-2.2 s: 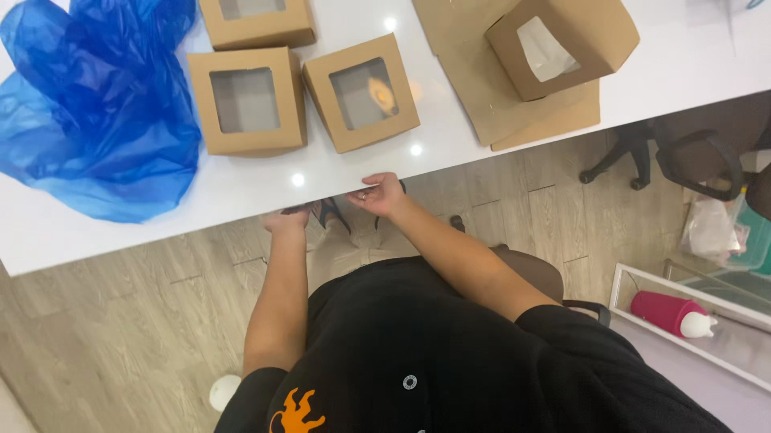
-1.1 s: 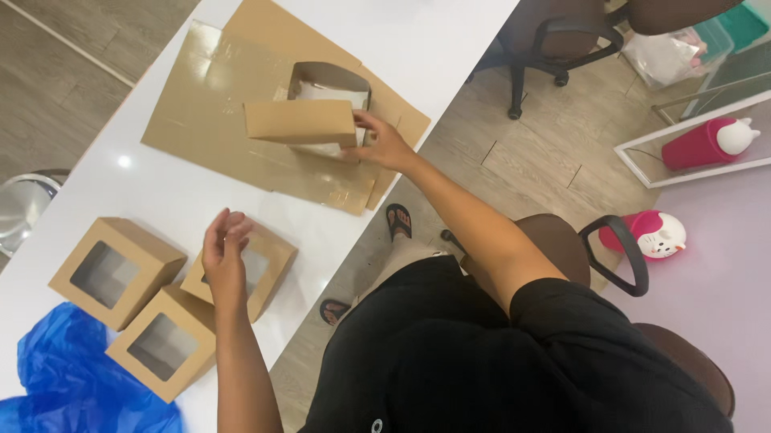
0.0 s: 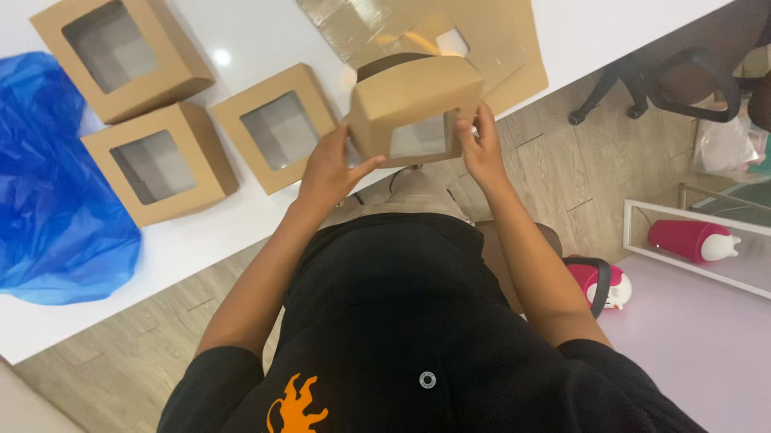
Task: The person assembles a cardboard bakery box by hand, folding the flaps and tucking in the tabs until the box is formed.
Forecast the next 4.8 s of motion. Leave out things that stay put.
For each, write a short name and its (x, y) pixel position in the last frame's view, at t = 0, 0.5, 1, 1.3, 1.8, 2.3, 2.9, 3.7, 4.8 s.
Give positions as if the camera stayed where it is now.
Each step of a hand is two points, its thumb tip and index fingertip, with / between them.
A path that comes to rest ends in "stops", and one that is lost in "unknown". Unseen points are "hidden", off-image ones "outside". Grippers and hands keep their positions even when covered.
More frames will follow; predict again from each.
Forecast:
kraft window box with white liner: (412, 111) (400, 126) (418, 116) (414, 115) (406, 124) (430, 121) (401, 127) (265, 21) (230, 65)
assembled kraft window box: (277, 127) (277, 127) (277, 127) (277, 127) (277, 127) (277, 127) (277, 127) (267, 147) (232, 163)
glossy cardboard box blank with window: (404, 26) (404, 26) (404, 26) (404, 26) (404, 26) (404, 26) (404, 26) (404, 26) outside
left hand: (389, 155)/(348, 120) (382, 140)/(351, 133) (393, 104)/(345, 76) (388, 97)/(358, 80) (368, 107)/(343, 105) (397, 100)/(375, 101) (355, 91)/(345, 69) (327, 173)/(274, 139) (382, 101)/(341, 95)
right hand: (459, 117)/(466, 91) (441, 116)/(445, 101) (454, 74)/(460, 56) (462, 63)/(446, 41) (449, 63)/(434, 44) (448, 61)/(443, 52) (457, 50)/(439, 54) outside (476, 117)/(473, 102)

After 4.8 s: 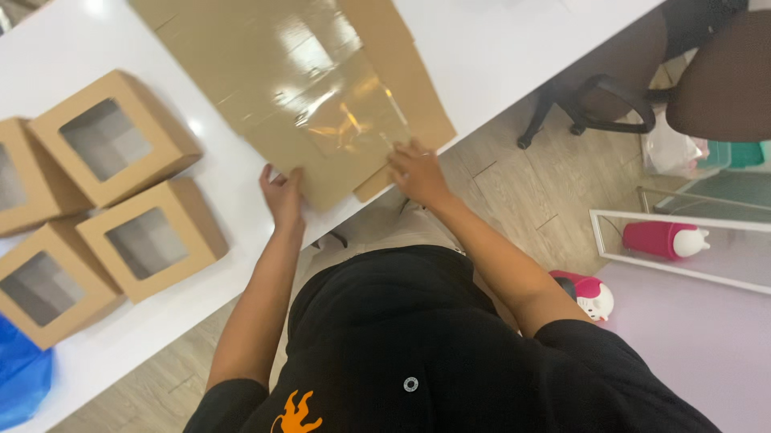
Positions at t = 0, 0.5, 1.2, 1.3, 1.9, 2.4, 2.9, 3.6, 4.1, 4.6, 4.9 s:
glossy cardboard box blank with window: (283, 78) (334, 77) (398, 62) (385, 59) (441, 30) (394, 61) (402, 89) (360, 113) (375, 103) (381, 100) (385, 119)
white paper liner sheet: hidden hidden hidden (530, 71) (589, 24) (611, 4) (559, 10) (559, 10) hidden hidden hidden
left hand: (304, 167)/(268, 165) (360, 161)/(335, 159) (415, 138)/(423, 111) (413, 128)/(421, 106) (485, 66)/(476, 55) (378, 117)/(345, 104) (363, 148)/(307, 133) (336, 166)/(323, 166) (355, 161)/(339, 161) (393, 153)/(359, 138) (412, 163)/(388, 140)
right hand: (390, 170)/(386, 158) (480, 140)/(491, 92) (524, 84)/(488, 95) (534, 59)/(517, 52) (600, 56)/(595, 53) outside (495, 135)/(486, 139) (452, 138)/(458, 131) (448, 122)/(474, 110) (427, 161)/(420, 124) (421, 162)/(418, 128)

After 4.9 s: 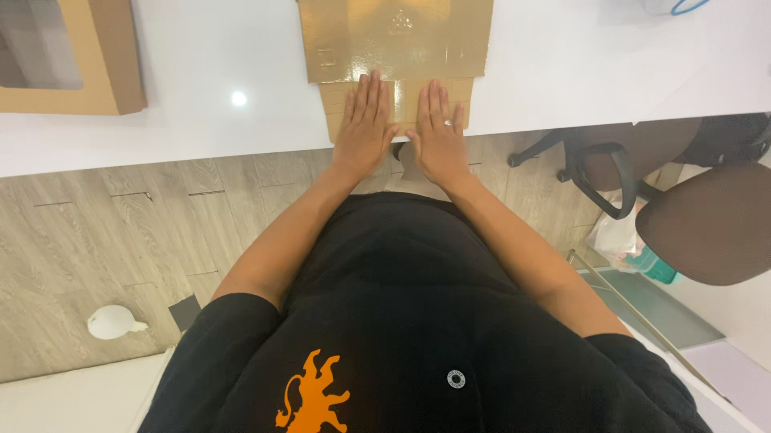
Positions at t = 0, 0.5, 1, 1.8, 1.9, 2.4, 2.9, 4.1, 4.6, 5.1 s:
glossy cardboard box blank with window: (395, 58) (386, 48) (379, 46) (424, 63) (433, 64) (427, 63) (450, 43) (432, 64) (419, 99) (441, 110)
left hand: (398, 124)/(385, 84) (376, 135)/(369, 85) (348, 86)/(298, 55) (385, 113)/(360, 52) (379, 118)/(373, 49) (400, 101)/(394, 69) (414, 87)/(404, 89) (362, 94)/(368, 107) (358, 117)/(365, 113) (387, 129)/(394, 127)
right hand: (407, 129)/(424, 90) (436, 112)/(431, 94) (449, 73)/(474, 55) (431, 145)/(419, 137) (430, 146)/(418, 134) (468, 115)/(465, 85) (503, 68)/(514, 31) (465, 185)/(458, 167) (408, 163)/(399, 154) (414, 139)/(416, 157)

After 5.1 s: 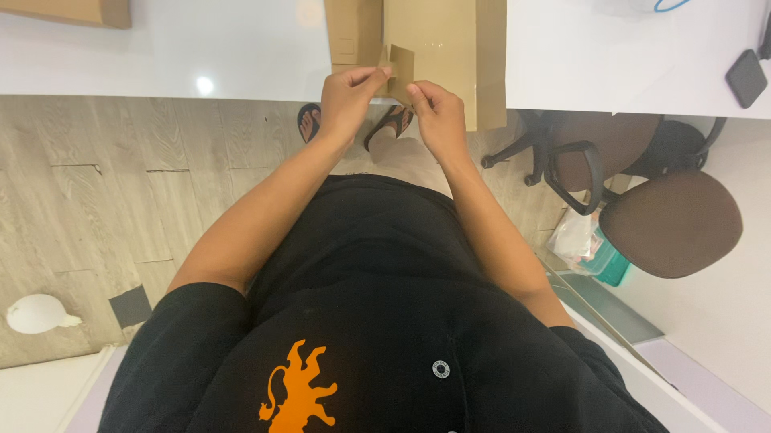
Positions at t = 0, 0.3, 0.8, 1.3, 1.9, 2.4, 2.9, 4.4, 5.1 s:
glossy cardboard box blank with window: (442, 54) (431, 59) (425, 40) outside outside outside outside (433, 5) outside
left hand: (388, 69)/(392, 72) (377, 71)/(384, 73) (372, 83)/(376, 92) (361, 61)/(360, 73) (341, 65)/(344, 83) (371, 72)/(347, 75) (373, 82)/(354, 81) (429, 45)/(427, 58) (412, 3)/(411, 24)
right hand: (411, 86)/(412, 106) (402, 83)/(396, 94) (393, 85)/(397, 73) (366, 87)/(370, 60) (363, 77)/(365, 53) (369, 64)/(365, 53) (365, 72)/(368, 58) (478, 12)/outside (437, 37)/(454, 7)

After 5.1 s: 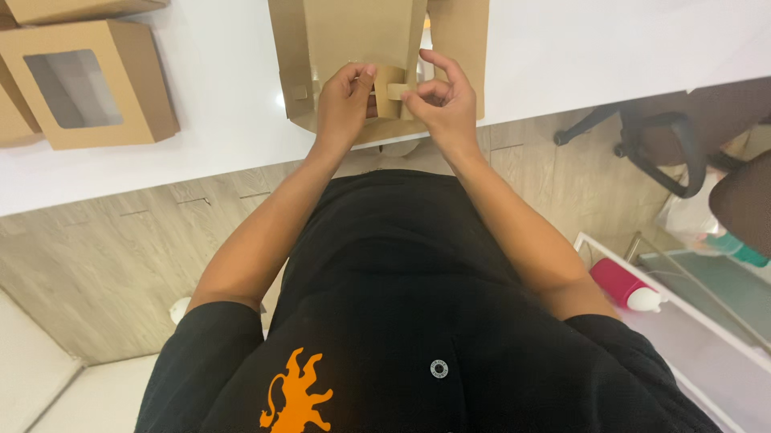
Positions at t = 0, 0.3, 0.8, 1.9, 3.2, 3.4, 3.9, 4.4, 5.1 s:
glossy cardboard box blank with window: (352, 58) (352, 60) (345, 60) (339, 54) (333, 55) (330, 54) (347, 57) outside (341, 14)
left hand: (372, 66)/(382, 79) (392, 87)/(398, 71) (387, 86)/(400, 71) (383, 84)/(388, 67) (377, 104)/(380, 86) (373, 102)/(374, 101) (374, 116)/(383, 104) (327, 107)/(319, 104) (295, 78)/(293, 62)
right hand: (403, 92)/(420, 54) (408, 91)/(436, 60) (401, 91)/(423, 61) (407, 86)/(413, 61) (390, 105)/(393, 71) (387, 97)/(392, 76) (409, 106)/(424, 55) (383, 113)/(402, 105) (695, 54)/(729, 77)

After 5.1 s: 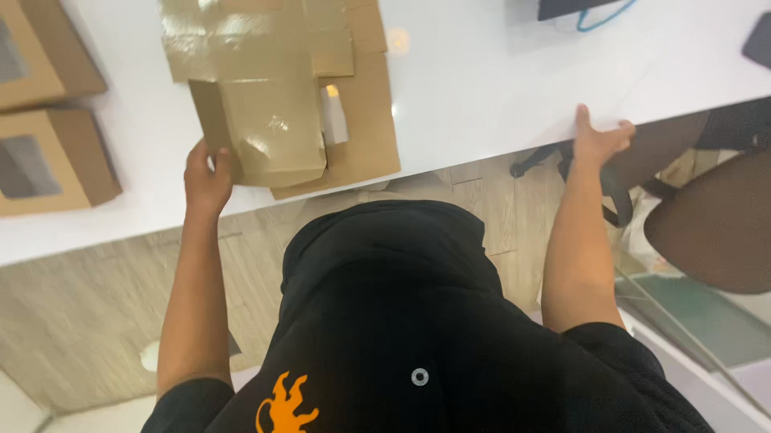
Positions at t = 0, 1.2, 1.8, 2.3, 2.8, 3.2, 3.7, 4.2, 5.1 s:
glossy cardboard box blank with window: (259, 96) (220, 153) (305, 132) (311, 143) (293, 143) (283, 146) (271, 154) (315, 191) (286, 159)
white paper liner sheet: (608, 82) (275, 146) (296, 180) stops
left hand: (220, 152)/(220, 137) (157, 141)/(193, 125) (229, 155)/(223, 139) (257, 134)/(221, 90) (262, 122)/(275, 120) (246, 101)/(237, 118) (222, 152)/(205, 157) (236, 173)/(235, 154) (254, 169)/(248, 159)
right hand: (585, 105)/(619, 122) (297, 121)/(286, 115) (370, 145)/(398, 137) (377, 149)/(408, 130) (332, 132)/(335, 114) (338, 121)/(347, 127) (332, 139)/(333, 127) (311, 167)/(309, 156) (244, 165)/(246, 166)

